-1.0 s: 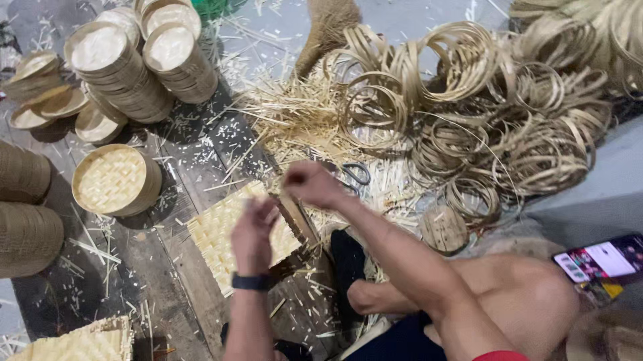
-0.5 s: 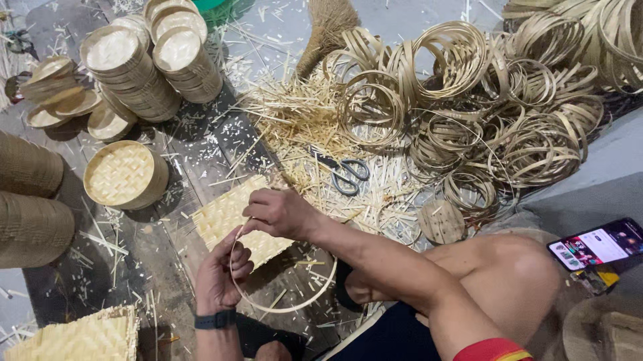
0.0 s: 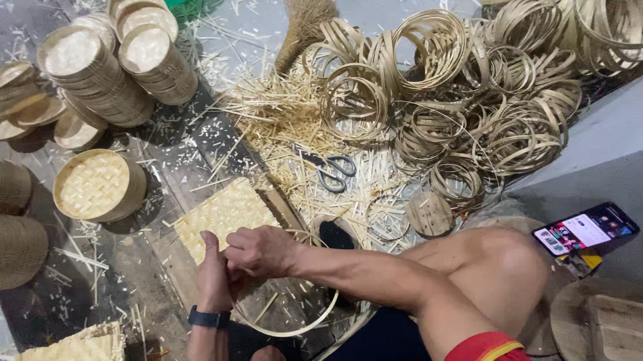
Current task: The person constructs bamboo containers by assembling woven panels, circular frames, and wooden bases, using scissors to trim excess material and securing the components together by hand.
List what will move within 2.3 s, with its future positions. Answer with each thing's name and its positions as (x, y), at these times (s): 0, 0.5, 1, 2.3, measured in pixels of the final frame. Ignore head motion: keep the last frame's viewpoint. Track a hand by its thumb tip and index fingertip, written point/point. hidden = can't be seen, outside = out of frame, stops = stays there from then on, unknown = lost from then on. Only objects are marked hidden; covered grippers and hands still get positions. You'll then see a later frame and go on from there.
thin bamboo strip hoop: (284, 286) (236, 241) (255, 256) (251, 224)
left hand: (200, 233)/(223, 266) (163, 231)/(178, 231) (190, 220)/(195, 237) (220, 243)/(216, 242)
right hand: (226, 271)/(243, 256) (263, 179)/(256, 186) (262, 176)/(271, 196) (274, 201)/(275, 196)

